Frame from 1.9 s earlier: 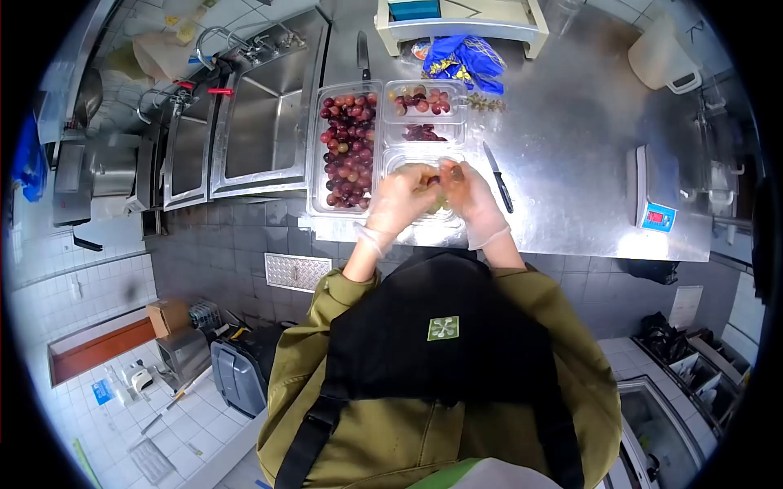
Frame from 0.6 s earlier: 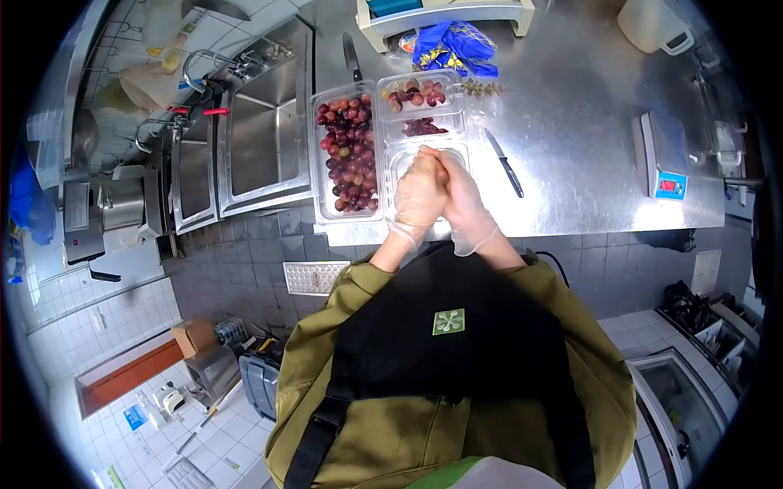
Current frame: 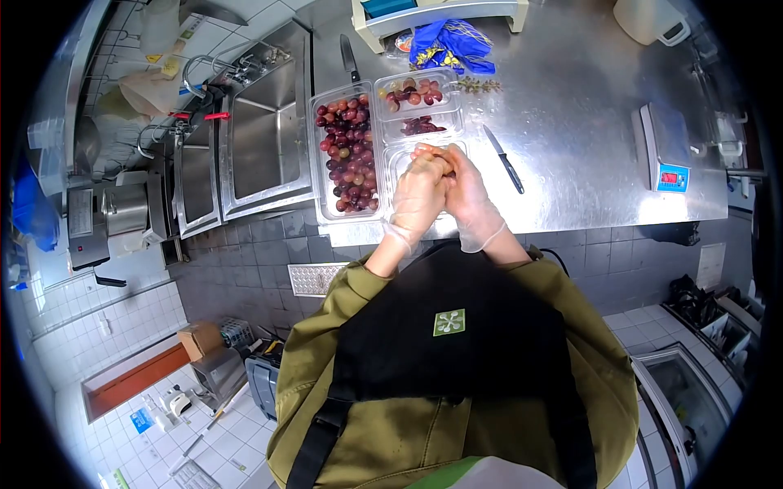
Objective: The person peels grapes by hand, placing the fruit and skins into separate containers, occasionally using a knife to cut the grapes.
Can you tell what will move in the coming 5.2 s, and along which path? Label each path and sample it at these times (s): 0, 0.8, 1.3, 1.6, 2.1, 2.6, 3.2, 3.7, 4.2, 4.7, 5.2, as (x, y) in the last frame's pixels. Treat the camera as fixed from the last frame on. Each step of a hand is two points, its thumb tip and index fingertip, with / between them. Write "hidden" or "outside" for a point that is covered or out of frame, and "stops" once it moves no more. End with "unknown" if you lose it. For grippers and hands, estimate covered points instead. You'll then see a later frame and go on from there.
red grape half: hidden (455, 168) (463, 174) (461, 180) (450, 181) hidden hidden hidden (426, 168) hidden hidden
left hand: (446, 179)/(447, 170) (414, 162)/(403, 165) (403, 137)/(398, 138) (408, 127)/(398, 127) (459, 187)/(455, 166) (450, 191)/(451, 176) (441, 182)/(440, 170) (432, 179)/(431, 172) (419, 165)/(419, 161) (410, 122)/(402, 118) (401, 108)/(386, 107)
right hand: (453, 146)/(423, 146) (462, 153)/(444, 149) (468, 160)/(452, 156) (468, 165)/(449, 155) (463, 162)/(445, 154) (460, 167)/(442, 166) (453, 168)/(429, 157) (445, 174)/(427, 169) (427, 172)/(424, 170) (424, 181)/(426, 174) (425, 177)/(420, 160)

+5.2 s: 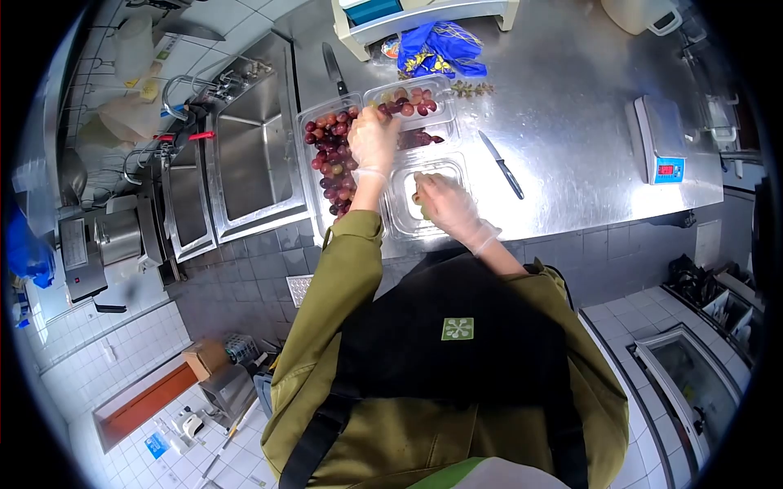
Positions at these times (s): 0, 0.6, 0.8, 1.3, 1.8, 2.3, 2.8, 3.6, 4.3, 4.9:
red grape half: hidden (436, 183) (439, 190) (449, 197) (429, 189) (435, 200) hidden hidden hidden hidden
red grape half: hidden hidden hidden hidden hidden hidden hidden (390, 112) (434, 184) (431, 185)
left hand: (395, 121)/(379, 121) (432, 191)/(437, 176) (431, 199)/(435, 190) (443, 200)/(443, 194) (425, 186)/(421, 185) (388, 151)/(387, 154) (393, 119)/(384, 113) (380, 119)/(382, 114) (427, 179)/(433, 168) (439, 195)/(449, 185)
right hand: (425, 193)/(418, 175) (423, 178)/(418, 164) (436, 169)/(420, 171) (446, 173)/(427, 175) (436, 197)/(427, 190) (436, 202)/(433, 194) (431, 204)/(433, 201) (437, 166)/(423, 166) (433, 159)/(410, 155) (447, 155)/(413, 159)

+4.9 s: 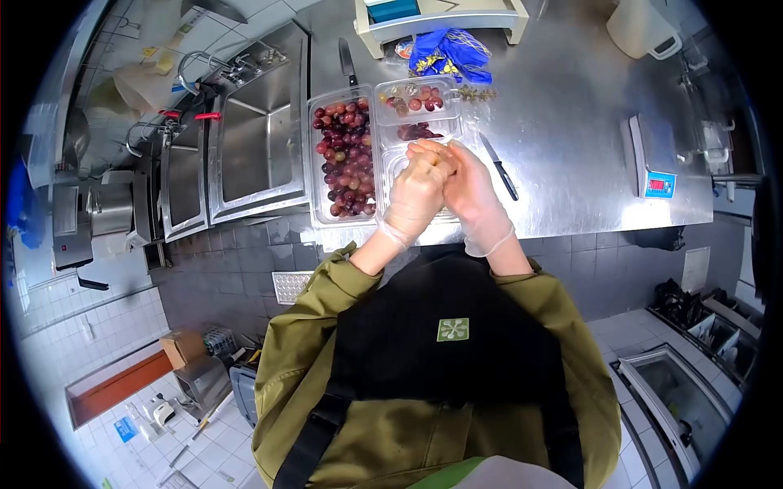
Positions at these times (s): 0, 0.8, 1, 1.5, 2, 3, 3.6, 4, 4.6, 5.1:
red grape half: (434, 168) (430, 166) (434, 172) (443, 170) (442, 174) (437, 174) (433, 184) hidden hidden hidden
left hand: (441, 177)/(452, 168) (419, 154)/(421, 154) (412, 156)/(416, 152) (434, 173)/(439, 157) (431, 174)/(432, 161) (429, 172)/(429, 167) (417, 135)/(410, 134) (403, 109)/(391, 107) (409, 111)/(403, 105) (438, 150)/(441, 141)
right hand: (452, 142)/(419, 143) (431, 174)/(425, 166) (431, 182)/(426, 171) (442, 175)/(443, 161) (441, 182)/(439, 168) (436, 182)/(434, 174) (439, 194)/(431, 184) (436, 188)/(428, 182) (437, 176)/(423, 175) (452, 146)/(435, 136)

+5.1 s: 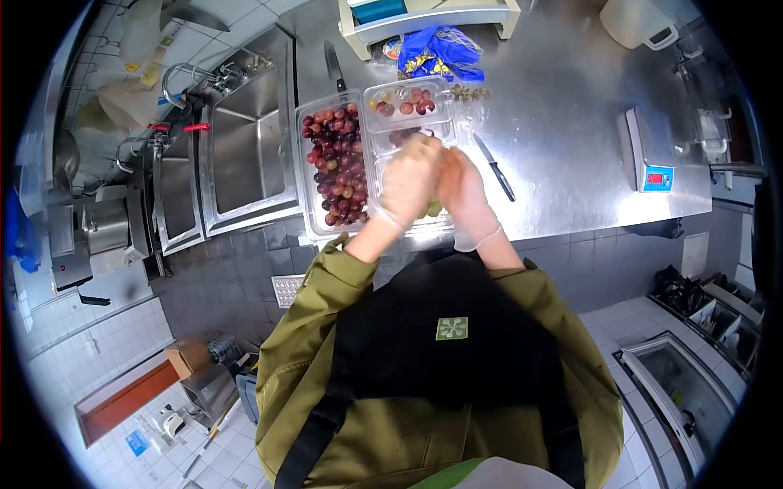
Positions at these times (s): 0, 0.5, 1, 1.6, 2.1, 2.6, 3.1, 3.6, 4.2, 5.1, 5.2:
red grape half: hidden (447, 180) (443, 186) (436, 193) (441, 196) (438, 189) (427, 192) hidden hidden hidden hidden
red grape half: hidden (386, 109) (386, 109) (386, 109) (386, 109) (386, 109) (386, 109) (410, 137) (444, 178) (433, 173) (430, 172)
left hand: (431, 158)/(434, 149) (440, 186)/(445, 177) (443, 185)/(442, 184) (429, 183)/(435, 187) (425, 180)/(428, 174) (431, 191)/(434, 180) (403, 143)/(396, 139) (392, 117)/(391, 109) (445, 185)/(446, 171) (432, 178)/(431, 170) (428, 174)/(426, 167)
right hand: (445, 154)/(428, 143) (443, 158)/(411, 158) (454, 167)/(434, 167) (438, 196)/(434, 192) (445, 193)/(440, 190) (438, 190)/(436, 186) (428, 202)/(428, 196) (427, 199)/(424, 193) (451, 154)/(421, 150) (437, 176)/(427, 175) (433, 180)/(428, 177)

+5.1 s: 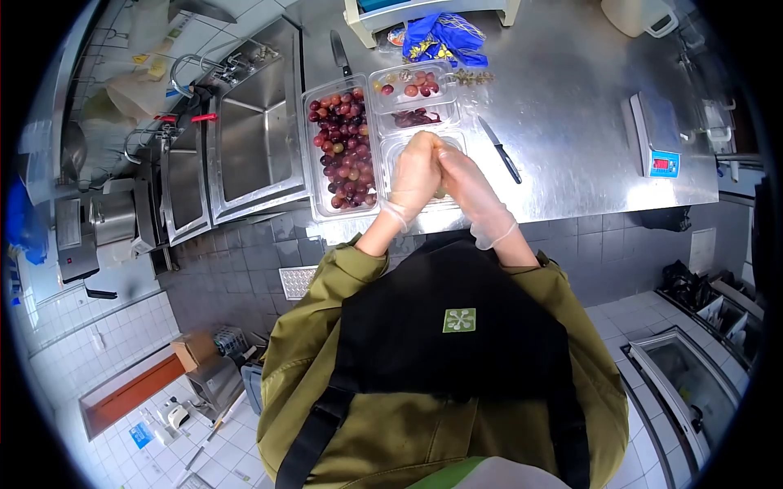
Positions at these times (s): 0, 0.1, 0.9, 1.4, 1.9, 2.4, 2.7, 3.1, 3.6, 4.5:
red grape half: (388, 89) (388, 89) (388, 89) (388, 89) hidden hidden hidden (451, 157) (448, 170) (438, 163)
left hand: (437, 153)/(435, 146) (432, 149)/(430, 142) (431, 157)/(430, 152) (406, 122)/(403, 115) (395, 95)/(390, 94) (395, 98)/(390, 96) (391, 93)/(387, 89) (450, 164)/(452, 155) (444, 169)/(444, 164) (413, 113)/(405, 113)
right hand: (442, 151)/(432, 150) (437, 154)/(433, 152) (439, 162)/(436, 159) (431, 169)/(436, 165) (440, 178)/(431, 176) (433, 178)/(429, 174) (438, 158)/(427, 159) (455, 133)/(423, 132) (445, 146)/(423, 145) (437, 167)/(436, 167)

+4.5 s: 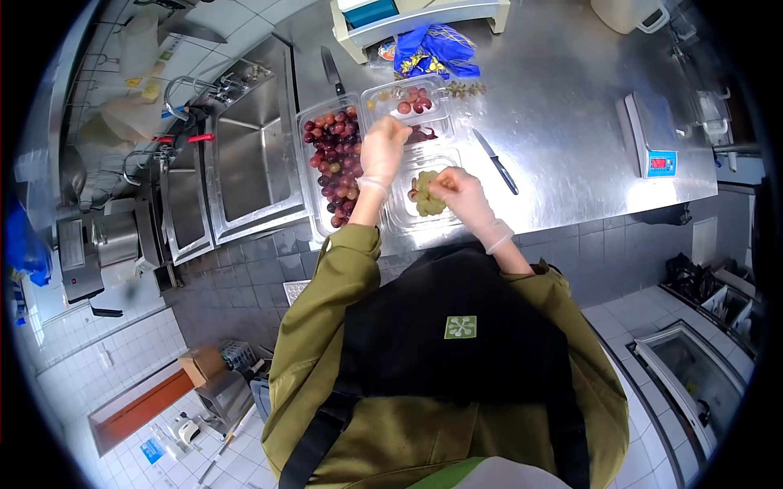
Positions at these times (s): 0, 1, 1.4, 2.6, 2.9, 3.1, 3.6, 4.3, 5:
red grape half: hidden hidden hidden hidden hidden (425, 130) (442, 174) (434, 175) (433, 176)
left hand: (407, 132)/(398, 133) (437, 168)/(439, 155) (434, 178)/(435, 174) (410, 116)/(400, 116) (406, 107)/(399, 102) (420, 128)/(416, 118) (437, 182)/(440, 175) (429, 172)/(426, 170) (428, 181)/(426, 176)
right hand: (432, 186)/(432, 186) (445, 146)/(418, 146) (443, 158)/(431, 160) (425, 195)/(426, 189) (428, 190)/(426, 185) (448, 154)/(431, 154) (437, 164)/(427, 165) (435, 181)/(432, 176) (436, 182)/(434, 176)

